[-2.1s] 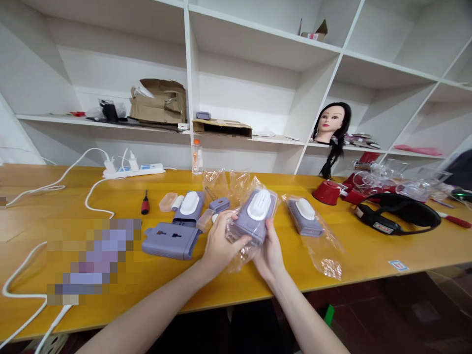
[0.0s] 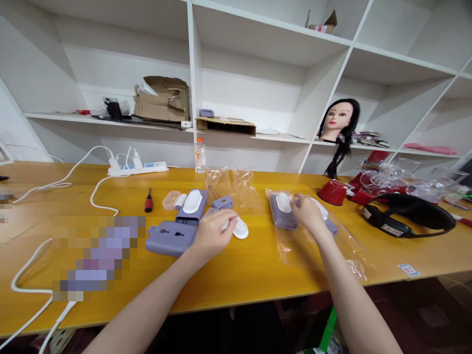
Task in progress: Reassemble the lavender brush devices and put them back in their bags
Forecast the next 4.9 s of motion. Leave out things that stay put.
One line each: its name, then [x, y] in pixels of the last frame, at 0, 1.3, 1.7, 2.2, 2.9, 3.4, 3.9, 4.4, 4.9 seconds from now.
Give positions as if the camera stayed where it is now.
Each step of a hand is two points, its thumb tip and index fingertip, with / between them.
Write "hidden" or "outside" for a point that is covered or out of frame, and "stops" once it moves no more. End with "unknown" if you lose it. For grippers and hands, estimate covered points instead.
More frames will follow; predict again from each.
lavender device body shell: [173, 237] [187, 248] [192, 215] [174, 203] [196, 213] [172, 201] [179, 204] [190, 207] [202, 202]
lavender end cap: [223, 203] [223, 203] [223, 203] [223, 203] [223, 199] [247, 220] [229, 226] [220, 228] [226, 222]
left hand: [234, 220]/[240, 218] [205, 246]/[211, 223] [191, 189]/[203, 198] [153, 184]/[186, 182] [184, 191]/[208, 194] [143, 196]/[168, 182] [146, 200]/[177, 183] [161, 202]/[191, 188] [199, 202]/[207, 193]
right hand: [290, 203]/[289, 200] [235, 217]/[232, 218] [232, 219]/[230, 220] [235, 212]/[234, 211] [220, 196]/[227, 197] [248, 224]/[237, 204] [223, 235]/[227, 201] [209, 243]/[226, 202] [217, 234]/[230, 199]

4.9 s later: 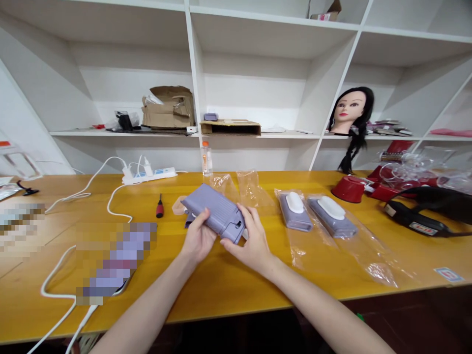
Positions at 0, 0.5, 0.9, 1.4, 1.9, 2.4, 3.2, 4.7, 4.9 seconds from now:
left hand: [207, 207]/[215, 197] [212, 213]/[216, 199] [214, 214]/[219, 201] [211, 212]/[216, 198] [210, 212]/[215, 197] [212, 215]/[216, 199] [210, 216]/[214, 199] [212, 219]/[217, 199] [213, 219]/[218, 199]
right hand: [226, 239]/[238, 202] [228, 239]/[240, 204] [227, 240]/[239, 204] [229, 238]/[238, 204] [229, 238]/[240, 204] [229, 240]/[240, 205] [230, 245]/[240, 208] [227, 249]/[243, 209] [227, 251]/[244, 210]

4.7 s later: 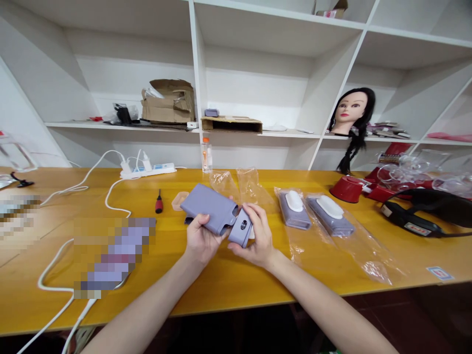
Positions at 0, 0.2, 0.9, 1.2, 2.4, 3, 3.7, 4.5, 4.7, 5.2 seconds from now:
lavender end cap: [241, 227] [241, 227] [243, 228] [241, 229] [240, 229] [240, 231] [245, 218] [233, 223] [237, 225] [237, 228]
left hand: [213, 215]/[218, 196] [214, 215]/[219, 196] [216, 218]/[221, 197] [218, 220]/[223, 198] [220, 222]/[228, 204] [221, 225]/[229, 205] [225, 212]/[226, 199] [219, 203]/[216, 200] [223, 207]/[219, 203] [227, 213]/[220, 206]
right hand: [228, 245]/[245, 206] [228, 247]/[246, 207] [230, 246]/[247, 207] [229, 247]/[245, 209] [225, 246]/[244, 207] [226, 245]/[245, 209] [243, 221]/[242, 202] [223, 246]/[243, 198] [225, 242]/[242, 204] [226, 241]/[243, 211]

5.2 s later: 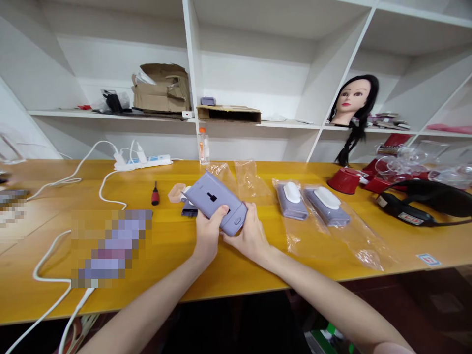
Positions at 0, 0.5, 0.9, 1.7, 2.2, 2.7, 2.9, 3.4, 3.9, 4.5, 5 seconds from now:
lavender end cap: [235, 219] [234, 215] [227, 224] [228, 233] [229, 233] [228, 235] [229, 237] [227, 240] [226, 224] [227, 231] [226, 244]
left hand: [225, 204]/[217, 197] [210, 192]/[211, 186] [208, 198]/[215, 184] [216, 207]/[222, 190] [211, 201]/[221, 192] [212, 201]/[221, 190] [216, 206]/[226, 189] [211, 210]/[225, 192] [216, 196]/[214, 186] [217, 206]/[218, 193] [209, 214]/[224, 191]
right hand: [224, 232]/[241, 203] [219, 232]/[238, 199] [227, 227]/[226, 214] [227, 245]/[222, 227] [229, 242]/[234, 232] [229, 245]/[233, 236] [232, 246]/[231, 237] [227, 246]/[225, 236] [214, 243]/[224, 210] [211, 250]/[224, 216] [231, 247]/[223, 231]

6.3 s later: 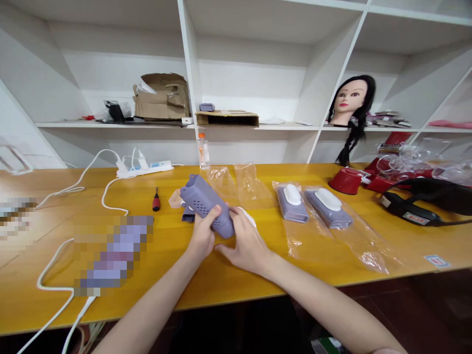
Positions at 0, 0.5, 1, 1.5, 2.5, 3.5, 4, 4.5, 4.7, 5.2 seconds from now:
lavender device body shell: [206, 204] [215, 202] [222, 192] [251, 207] [253, 206] [255, 208] [256, 203] [256, 201] stops
lavender end cap: [226, 229] [228, 232] [231, 219] [241, 235] [240, 234] [250, 239] [239, 226] [240, 231] [244, 228] [234, 224]
left hand: [221, 204]/[214, 194] [211, 203]/[213, 199] [236, 219]/[227, 200] [246, 236]/[241, 208] [250, 240]/[245, 223] [258, 248]/[254, 231] [255, 238]/[231, 201] [247, 238]/[235, 207] [250, 238]/[233, 204] [247, 235]/[228, 205]
right hand: [224, 239]/[227, 213] [234, 231]/[233, 216] [237, 213]/[233, 204] [258, 194]/[253, 194] [259, 200]/[257, 189] [259, 188]/[256, 192] [257, 193]/[262, 188] [264, 186]/[263, 187] [266, 182]/[264, 183] [263, 186]/[263, 185]

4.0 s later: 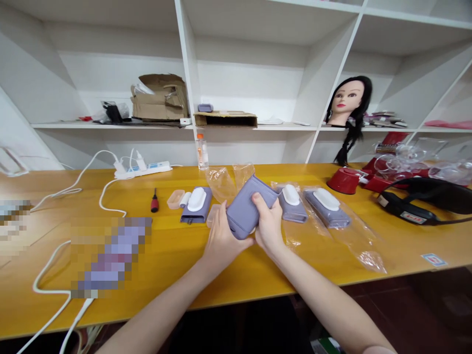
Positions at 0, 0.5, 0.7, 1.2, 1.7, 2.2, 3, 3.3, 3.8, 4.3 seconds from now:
lavender device body shell: [253, 204] [254, 202] [256, 196] [254, 199] [257, 195] [260, 195] [255, 198] [254, 199] stops
lavender end cap: [237, 227] [237, 232] [242, 229] [232, 225] [232, 225] [231, 224] [229, 225] [229, 225] [224, 220] [221, 221]
right hand: [255, 194]/[259, 189] [261, 187]/[260, 187] [263, 183]/[262, 184] [261, 186]/[261, 186] [266, 184]/[264, 184] [271, 183]/[264, 183] [263, 194]/[264, 185] [263, 192]/[264, 188] stops

